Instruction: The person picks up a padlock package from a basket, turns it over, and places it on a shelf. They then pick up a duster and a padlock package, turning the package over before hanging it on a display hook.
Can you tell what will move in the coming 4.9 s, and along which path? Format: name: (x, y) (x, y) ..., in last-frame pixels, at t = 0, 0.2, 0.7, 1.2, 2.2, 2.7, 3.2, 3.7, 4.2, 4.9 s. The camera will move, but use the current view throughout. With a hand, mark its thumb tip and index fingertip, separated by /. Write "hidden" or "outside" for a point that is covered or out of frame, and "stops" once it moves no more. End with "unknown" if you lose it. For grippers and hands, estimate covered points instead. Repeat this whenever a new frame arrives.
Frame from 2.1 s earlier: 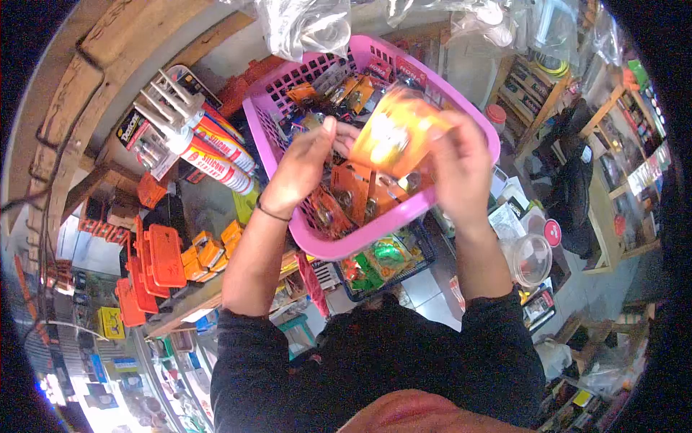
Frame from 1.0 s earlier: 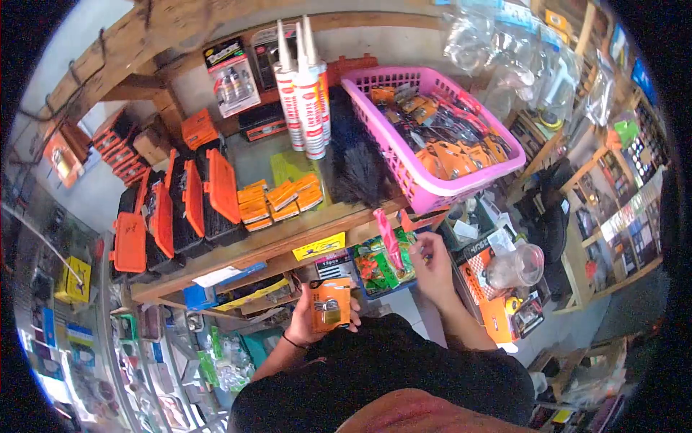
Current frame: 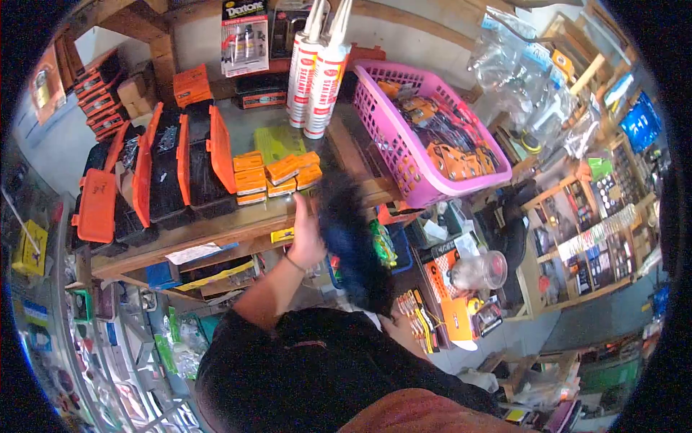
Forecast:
orange padlock package: (333, 213) (346, 184) (346, 180) (341, 183) (340, 186) (351, 171) (346, 170) (332, 184) (337, 180) (342, 178)
black feather duster with pink handle: (353, 245) (350, 237) (347, 239) (342, 244) (330, 247) (342, 236) (355, 224) (356, 216) (371, 210) (322, 240)
left hand: (298, 191)/(340, 183) (304, 163)/(346, 155) (312, 157)/(366, 163) (306, 159)/(360, 161) (308, 160)/(362, 164) (320, 146)/(368, 147) (313, 153)/(361, 147) (310, 155)/(353, 147) (301, 153)/(349, 141) (306, 158)/(352, 147)
right hand: (380, 319)/(380, 316) (374, 310)/(372, 310) (373, 309)/(372, 311) (370, 310)/(368, 312) (366, 307)/(366, 310) (374, 301)/(370, 297) (385, 289)/(385, 290) (379, 286)/(383, 291) (385, 280)/(387, 287) (377, 286)/(383, 289)

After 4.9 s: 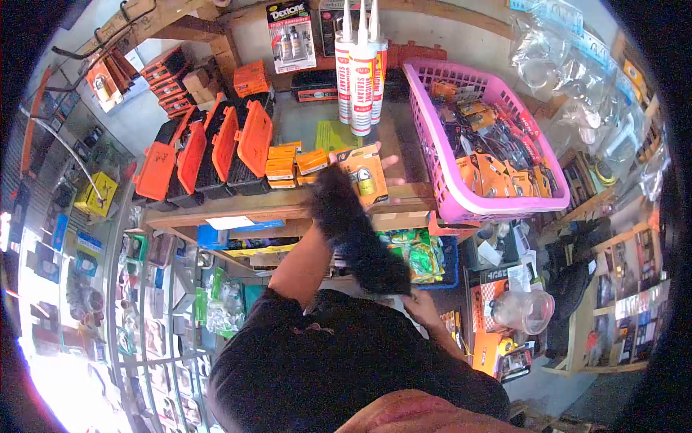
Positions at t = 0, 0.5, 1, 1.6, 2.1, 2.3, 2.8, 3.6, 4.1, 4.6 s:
black feather duster with pink handle: (357, 236) (355, 236) (361, 234) (406, 215) (408, 211) (373, 225) (357, 229) stops
left hand: (327, 153)/(380, 146) (333, 151)/(381, 145) (337, 150)/(386, 153) (329, 151)/(372, 144) (330, 153)/(373, 148) (334, 149)/(388, 146) (338, 147)/(395, 150) (337, 149)/(392, 150) (338, 146)/(394, 148) (335, 148)/(386, 145)

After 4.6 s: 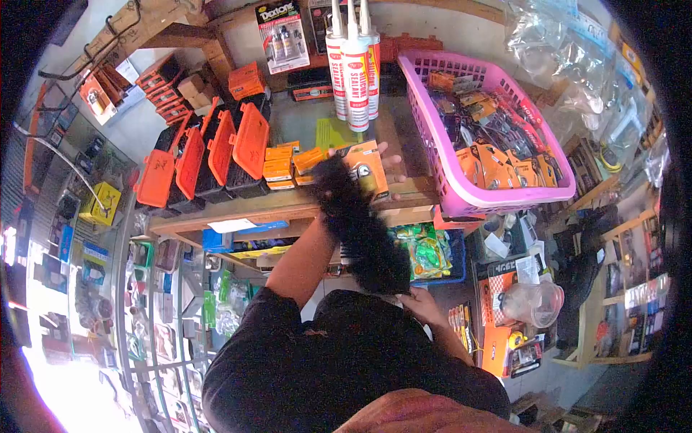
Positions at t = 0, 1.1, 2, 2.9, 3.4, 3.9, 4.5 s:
orange padlock package: (365, 170) (363, 170) (350, 177) (356, 168) (359, 163) (373, 166) (388, 170)
black feather duster with pink handle: (360, 229) (368, 229) (409, 221) (395, 227) (394, 237) (402, 236) (393, 232)
left hand: (331, 146)/(383, 140) (326, 151)/(382, 147) (327, 149)/(379, 144) (325, 153)/(378, 147) (328, 150)/(382, 148) (367, 163)/(394, 166) (364, 166)/(391, 163)
right hand: (400, 294)/(405, 300) (403, 294)/(409, 306) (402, 297)/(405, 310) (400, 307)/(402, 318) (397, 312)/(398, 320) (407, 328)/(406, 329) (404, 313)/(404, 319)

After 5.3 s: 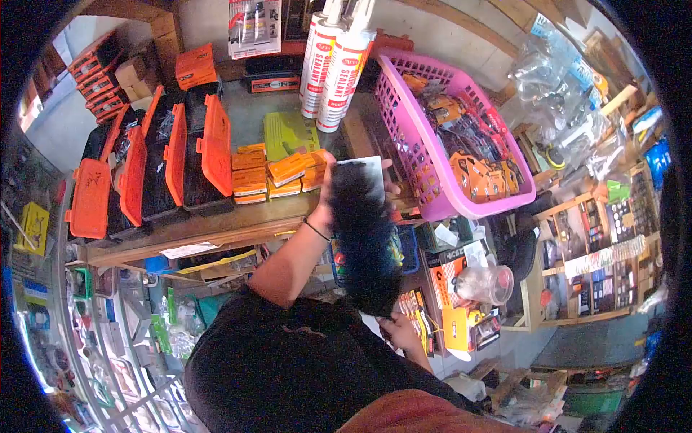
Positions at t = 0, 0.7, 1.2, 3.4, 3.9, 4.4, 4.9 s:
orange padlock package: (362, 181) (346, 199) (346, 202) (363, 193) (364, 192) (364, 186) (366, 192)
black feather duster with pink handle: (364, 245) (371, 247) (383, 244) (362, 251) (360, 251) (363, 245) (351, 245)
left hand: (321, 152)/(387, 162) (329, 158)/(390, 177) (316, 158)/(375, 168) (325, 162)/(391, 182) (324, 160)/(389, 171) stops
right hand: (381, 314)/(383, 326) (364, 324)/(360, 326) (367, 324)/(363, 323) (369, 319)/(367, 321) (364, 317)/(366, 322) (369, 314)/(372, 314) (376, 310)/(377, 310)

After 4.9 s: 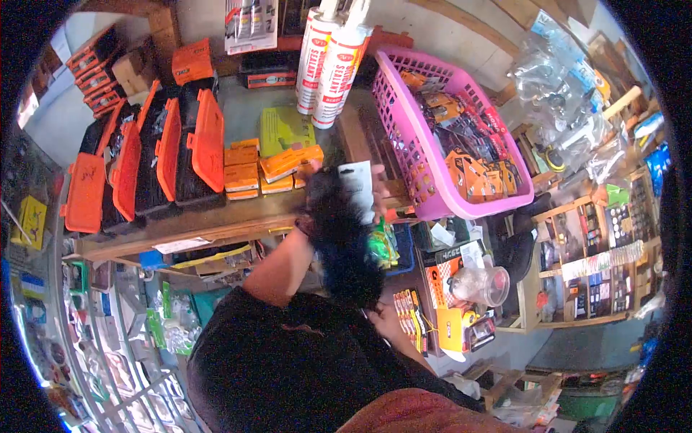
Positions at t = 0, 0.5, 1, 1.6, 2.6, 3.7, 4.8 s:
orange padlock package: (358, 189) (355, 192) (336, 194) (305, 257) (201, 296) hidden hidden
black feather duster with pink handle: (345, 242) (347, 242) (366, 240) (396, 181) (361, 157) stops
left hand: (313, 155)/(381, 164) (310, 159)/(376, 167) (315, 156)/(376, 169) (294, 223)/(331, 239) (196, 288)/(186, 274) unknown
right hand: (369, 309)/(370, 309) (365, 310)/(364, 309) (359, 317)/(358, 320) (404, 278)/(401, 268) (361, 216)/(370, 178) unknown

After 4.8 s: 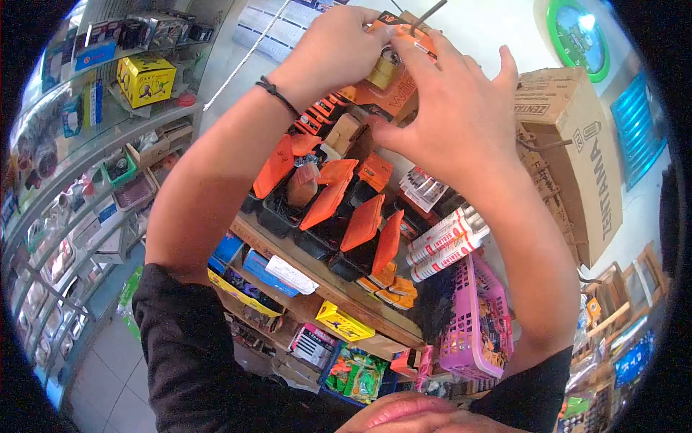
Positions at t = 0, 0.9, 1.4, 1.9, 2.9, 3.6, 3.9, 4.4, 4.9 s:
black feather duster with pink handle: (435, 307) (435, 307) (435, 307) (435, 307) (435, 307) (435, 307) (435, 307) (429, 347) (391, 357)
orange padlock package: hidden hidden hidden hidden (506, 336) (423, 349) (393, 328) (403, 326) (436, 320)
left hand: (397, 28)/(383, 35) (386, 48)/(372, 45) (410, 183)/(419, 179) (482, 330)/(488, 327) (513, 325)/(514, 323) (423, 313)/(442, 336) (388, 293)/(414, 318) (402, 293)/(423, 317) (428, 290)/(445, 312)
right hand: (393, 114)/(405, 37) (392, 114)/(409, 63) (358, 385)/(355, 377) (475, 387)/(479, 377) (501, 351)/(507, 347) (437, 389)/(423, 393) (437, 371)/(420, 372) (383, 417)/(382, 413) (359, 419)/(357, 428)

